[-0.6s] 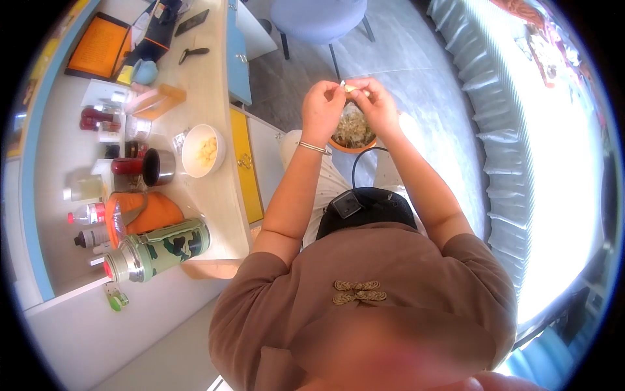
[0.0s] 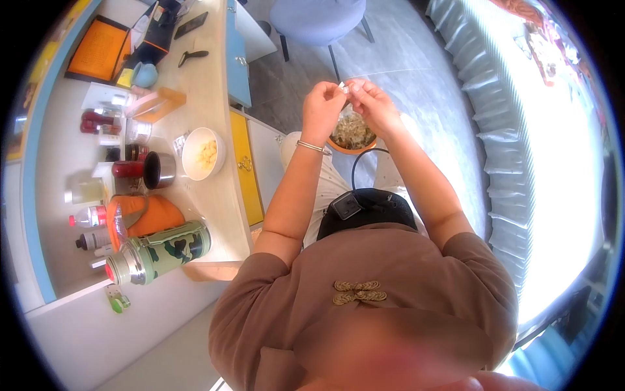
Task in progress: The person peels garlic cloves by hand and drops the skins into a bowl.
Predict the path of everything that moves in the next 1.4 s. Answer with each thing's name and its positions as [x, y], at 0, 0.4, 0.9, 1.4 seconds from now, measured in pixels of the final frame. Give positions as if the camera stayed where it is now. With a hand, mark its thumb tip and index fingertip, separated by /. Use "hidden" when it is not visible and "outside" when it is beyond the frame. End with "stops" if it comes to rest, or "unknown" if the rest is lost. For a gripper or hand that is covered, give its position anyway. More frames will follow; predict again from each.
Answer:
garlic clove: [347, 90] [352, 87] [372, 78] [381, 76]
left hand: [340, 90]/[340, 91] [338, 90]/[339, 93] [335, 94]/[333, 97] [346, 107]/[342, 114]
right hand: [356, 85]/[346, 84] [362, 83]/[346, 83] [379, 76]/[365, 73] [389, 76]/[375, 72]

